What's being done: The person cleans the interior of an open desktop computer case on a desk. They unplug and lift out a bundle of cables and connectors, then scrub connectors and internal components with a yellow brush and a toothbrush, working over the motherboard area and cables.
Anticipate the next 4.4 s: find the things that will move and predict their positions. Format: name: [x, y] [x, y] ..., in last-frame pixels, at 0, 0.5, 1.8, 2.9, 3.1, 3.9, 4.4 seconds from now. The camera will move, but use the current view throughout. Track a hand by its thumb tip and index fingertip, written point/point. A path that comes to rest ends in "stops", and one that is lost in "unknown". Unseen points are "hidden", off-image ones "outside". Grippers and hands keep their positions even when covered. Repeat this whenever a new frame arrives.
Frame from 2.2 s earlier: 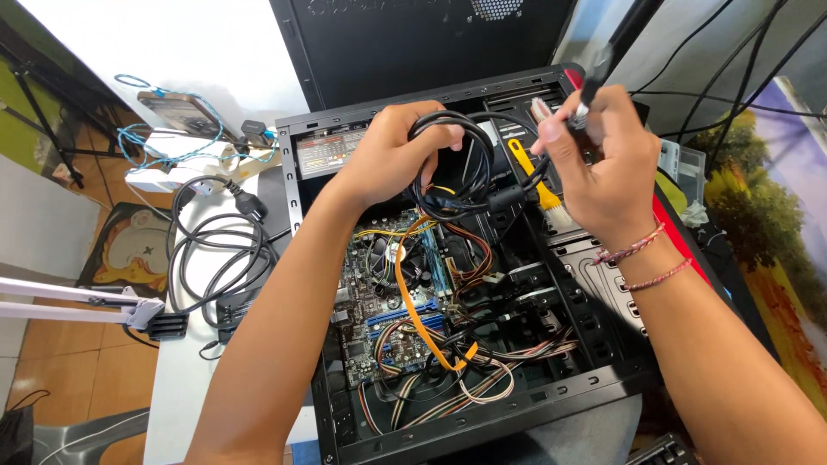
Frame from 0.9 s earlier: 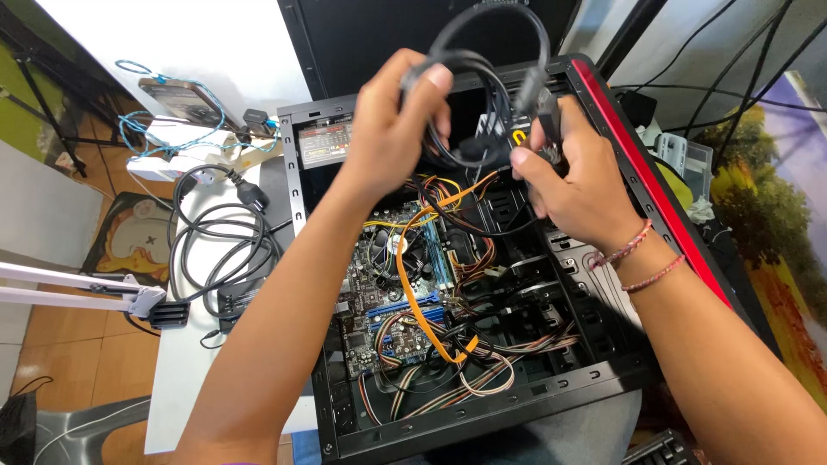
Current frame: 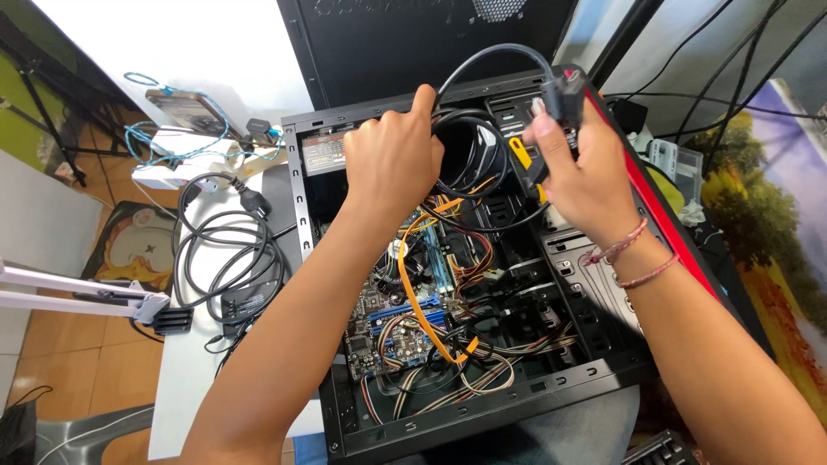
black HDMI cable: [488, 161] [479, 193] [472, 236] [481, 149] [483, 152] [464, 190] [456, 204]
red toothbrush: [540, 111] [540, 111] [540, 111] [552, 128] [551, 129] [529, 128] [535, 131]
left hand: [426, 138]/[418, 116] [467, 125]/[451, 115] [458, 144]/[441, 141] [490, 158]/[482, 165] [482, 178]/[490, 159] [496, 163]/[492, 151] [495, 169]/[480, 173]
right hand: [538, 120]/[537, 124] [518, 135]/[497, 131] [505, 160]/[508, 124] [547, 135]/[563, 129] [553, 137]/[566, 136] [531, 128]/[530, 125] [533, 137]/[535, 132]

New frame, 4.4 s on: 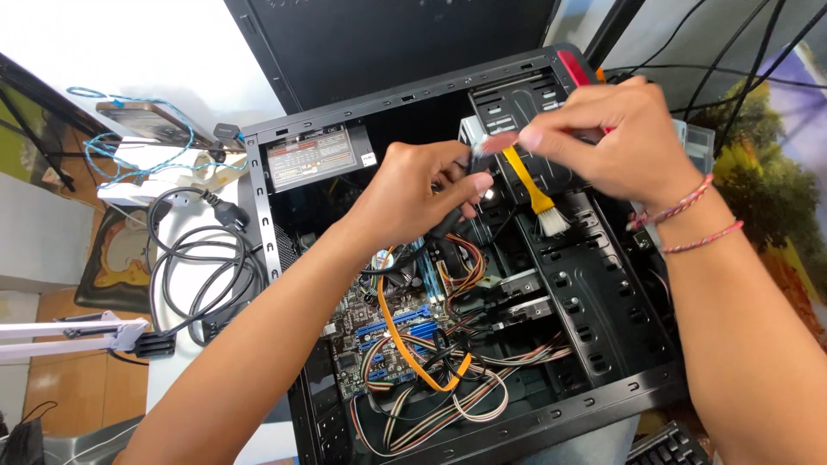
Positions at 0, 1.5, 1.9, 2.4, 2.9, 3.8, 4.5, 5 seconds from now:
black HDMI cable: [447, 222] [441, 225] [427, 241] [426, 243] [429, 239] [444, 223] [448, 218] [440, 219]
red toothbrush: [532, 136] [530, 139] [528, 144] [538, 137] [544, 140] [548, 136] [548, 123] [531, 135]
left hand: [488, 181]/[473, 185] [477, 186]/[451, 190] [479, 186]/[457, 182] [489, 190]/[465, 184] [490, 186]/[468, 183] [487, 180]/[471, 187] [490, 177]/[472, 186] [484, 168]/[474, 170]
right hand: [531, 142]/[533, 136] [523, 146]/[535, 142] [519, 146]/[537, 139] [530, 135]/[542, 132] [542, 139]/[544, 134] [540, 138]/[542, 130] [542, 123]/[536, 133] [532, 136]/[536, 132]

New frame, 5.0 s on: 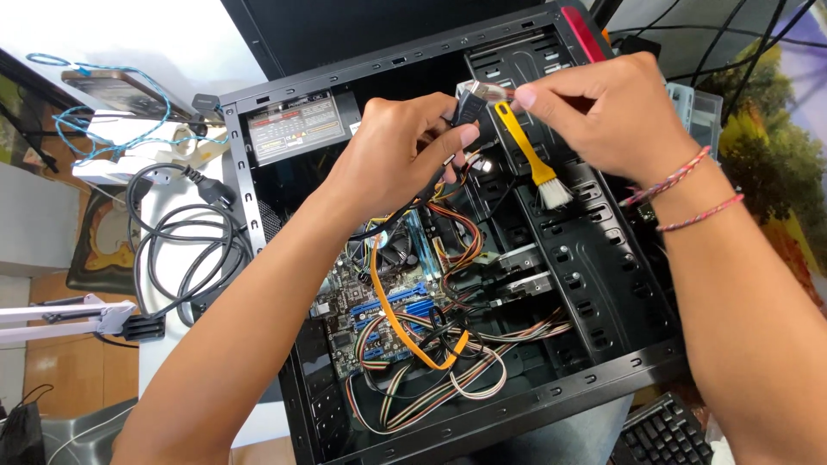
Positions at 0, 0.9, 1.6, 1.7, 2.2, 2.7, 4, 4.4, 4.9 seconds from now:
black HDMI cable: [428, 189] [426, 176] [427, 175] [427, 176] [430, 171] [428, 185] [441, 181] [436, 185] [432, 183]
red toothbrush: [523, 96] [501, 96] [495, 79] [508, 79] [521, 69] [506, 72] [529, 92] [521, 96] [531, 86]
left hand: [473, 132]/[463, 135] [463, 121]/[455, 130] [459, 108]/[444, 118] [460, 108]/[449, 110] [460, 108]/[459, 113] [464, 121]/[446, 128] [481, 137]/[479, 134] [481, 138]/[483, 123] [473, 128]/[463, 138]
right hand: [525, 97]/[529, 93] [518, 100]/[512, 96] [515, 92]/[506, 82] [524, 86]/[513, 75] [534, 79]/[514, 62] [526, 80]/[508, 73] [529, 96]/[522, 108] [525, 102]/[519, 108] [536, 90]/[529, 99]

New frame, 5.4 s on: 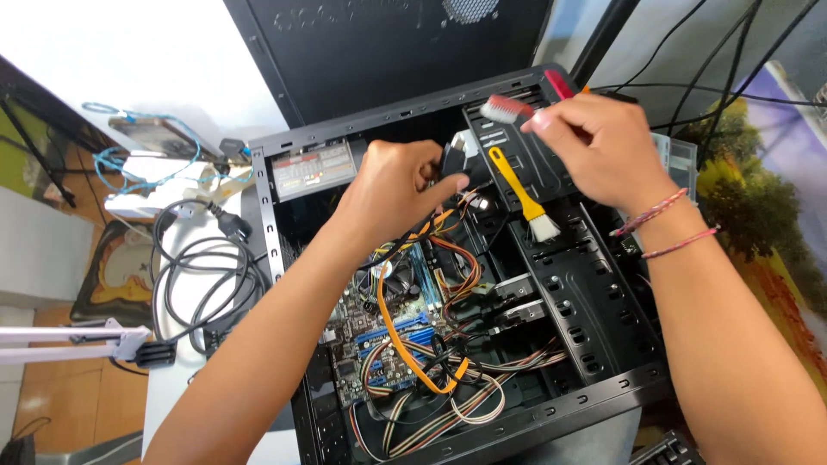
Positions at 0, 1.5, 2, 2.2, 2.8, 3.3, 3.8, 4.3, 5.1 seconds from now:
red toothbrush: [543, 119] [492, 176] [490, 175] [492, 172] [502, 149] [514, 142] [520, 138] [510, 148] [513, 148]
left hand: [463, 185]/[437, 178] [454, 192]/[437, 166] [453, 185]/[436, 164] [458, 184]/[437, 166] [466, 183]/[444, 156] [464, 180]/[445, 158] [467, 183]/[449, 158] [474, 186]/[455, 161] [471, 178]/[455, 177]
right hand: [540, 120]/[533, 123] [499, 170]/[495, 160] [499, 166]/[494, 156] [496, 167]/[495, 156] [506, 162]/[502, 153] [514, 156]/[512, 148] [521, 146]/[518, 145] [517, 149]/[510, 167] [520, 151]/[513, 162]

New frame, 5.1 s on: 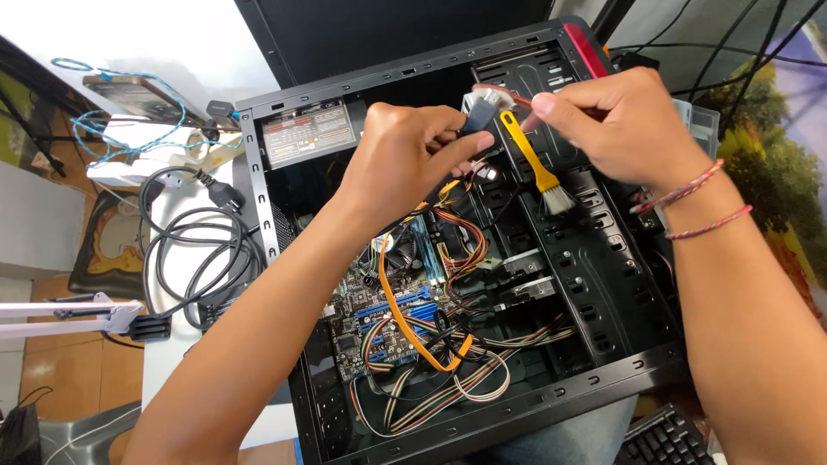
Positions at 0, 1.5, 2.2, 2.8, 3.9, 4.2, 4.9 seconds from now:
black HDMI cable: [439, 185] [439, 174] [449, 149] [451, 141] [461, 150] stops
red toothbrush: [532, 106] [523, 117] [548, 90] [530, 107] [514, 125] [506, 149] [516, 127]
left hand: [485, 139]/[467, 137] [476, 127]/[471, 152] [452, 167]/[496, 93] [467, 162]/[484, 75] [467, 175]/[474, 55] [468, 179]/[477, 56] [464, 170]/[482, 56]
right hand: [541, 109]/[532, 123] [534, 112]/[534, 107] [547, 99]/[552, 94] [529, 118]/[531, 107] [520, 140]/[520, 129] [517, 142]/[518, 132] [521, 147]/[523, 135]

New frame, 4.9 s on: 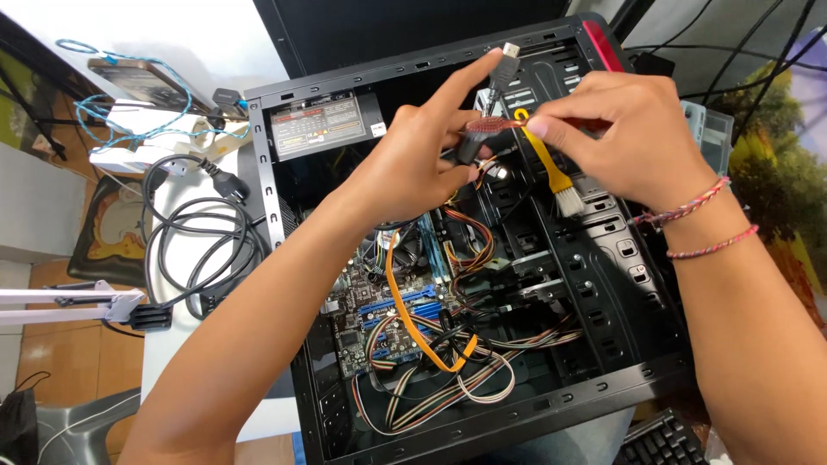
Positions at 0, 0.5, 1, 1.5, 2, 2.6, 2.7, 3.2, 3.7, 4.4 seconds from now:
black HDMI cable: [468, 149] [469, 147] [475, 138] [478, 135] [479, 145] [488, 148] [492, 136] [483, 122] [480, 123] [484, 139]
red toothbrush: [527, 124] [529, 130] [534, 131] [534, 133] [528, 140] [532, 125] [543, 114] [529, 128] [564, 100] [537, 128]
left hand: [473, 166]/[496, 49] [480, 169]/[496, 51] [487, 166]/[495, 45] [485, 167]/[492, 40] [482, 178]/[501, 61] [490, 182]/[511, 66] [493, 170]/[506, 49] [481, 144]/[479, 120] [478, 149]/[479, 114] [484, 162]/[482, 68]
right hand: [533, 144]/[535, 132] [537, 143]/[538, 132] [542, 141]/[540, 127] [545, 139]/[542, 121] [540, 146]/[544, 126] [526, 139]/[540, 122] [539, 132]/[552, 110] [531, 140]/[544, 124] [566, 103]/[578, 92] [539, 131]/[552, 120]

